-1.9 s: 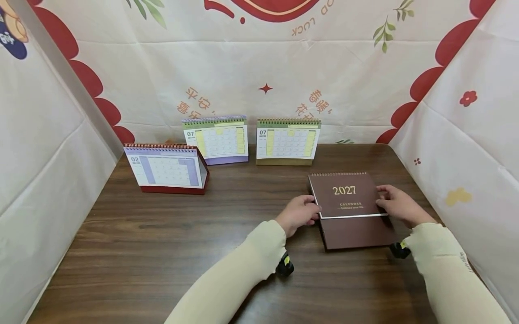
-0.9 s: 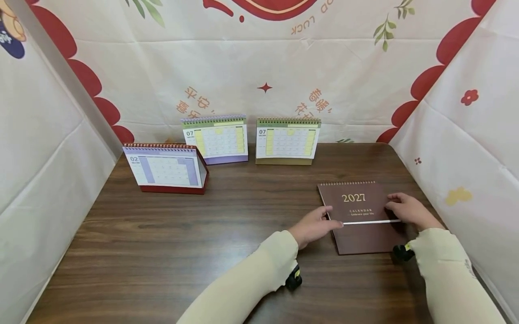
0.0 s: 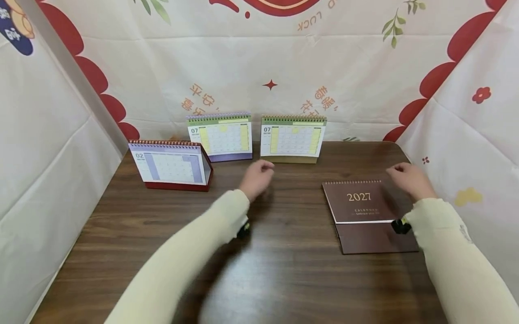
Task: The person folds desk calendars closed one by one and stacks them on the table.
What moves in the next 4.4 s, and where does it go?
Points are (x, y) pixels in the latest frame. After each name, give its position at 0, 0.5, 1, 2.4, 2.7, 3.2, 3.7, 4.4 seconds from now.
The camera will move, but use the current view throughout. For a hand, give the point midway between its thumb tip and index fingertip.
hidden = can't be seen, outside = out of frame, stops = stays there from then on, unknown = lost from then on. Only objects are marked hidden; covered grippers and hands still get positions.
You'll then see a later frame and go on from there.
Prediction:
white desk calendar with tan base: (292, 140) (292, 140) (292, 140) (291, 143) (291, 146) (290, 149) stops
left hand: (283, 169) (267, 134) (271, 127) (273, 129) (274, 128) (279, 124) stops
right hand: (398, 170) (354, 134) (330, 126) (323, 138) (322, 144) (324, 155) (321, 160) (320, 160)

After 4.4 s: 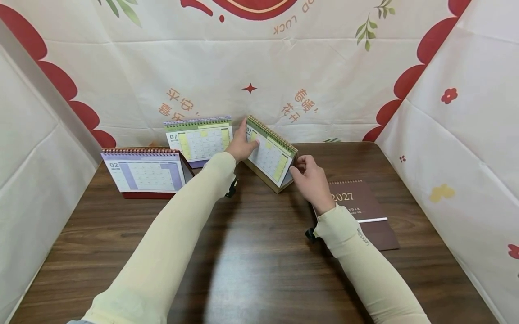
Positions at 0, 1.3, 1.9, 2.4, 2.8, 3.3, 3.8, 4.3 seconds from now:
right hand: (301, 163) (293, 170) (295, 166) (300, 155) (293, 153) (291, 151) stops

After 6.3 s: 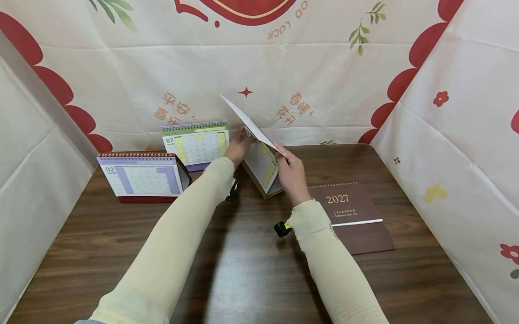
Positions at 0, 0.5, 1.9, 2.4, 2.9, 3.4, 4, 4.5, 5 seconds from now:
left hand: (259, 129) (250, 114) (259, 119) (261, 121) stops

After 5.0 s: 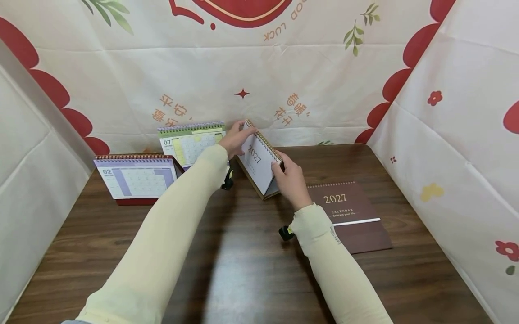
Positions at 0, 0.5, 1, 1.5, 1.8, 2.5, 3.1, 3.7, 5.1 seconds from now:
white desk calendar with tan base: (259, 159) (263, 158) (264, 153) (261, 158) (258, 159) (243, 160) (242, 171) (243, 182) (238, 180)
left hand: (259, 125) (256, 127) (248, 125) (235, 136) (232, 139) (216, 146) (218, 172) (216, 182) (207, 178)
right hand: (281, 155) (289, 150) (301, 136) (298, 139) (296, 136) (284, 155) (284, 166) (287, 177) (285, 175)

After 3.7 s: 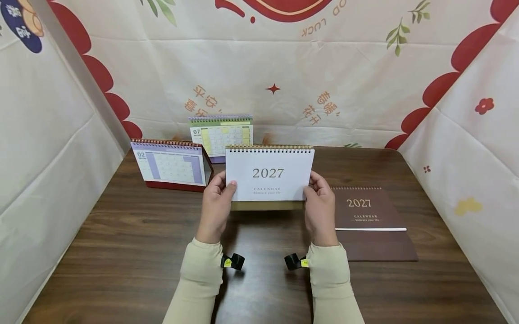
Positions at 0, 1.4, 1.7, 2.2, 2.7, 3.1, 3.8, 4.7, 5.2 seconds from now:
white desk calendar with tan base: (268, 177) (264, 175) (265, 179) (264, 181) (265, 180) (265, 187) (266, 200) stops
left hand: (242, 175) (234, 171) (236, 173) (237, 176) (241, 176) (244, 184) (241, 190) (245, 192) (246, 188)
right hand: (313, 177) (311, 175) (310, 176) (311, 173) (308, 179) (306, 187) (305, 196) (306, 198) (306, 192)

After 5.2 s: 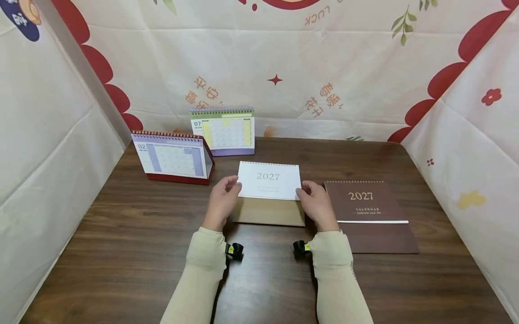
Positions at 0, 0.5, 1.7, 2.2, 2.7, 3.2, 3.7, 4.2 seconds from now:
left hand: (247, 181) (260, 179) (266, 188) (267, 189) stops
right hand: (308, 185) (300, 178) (288, 182) unknown

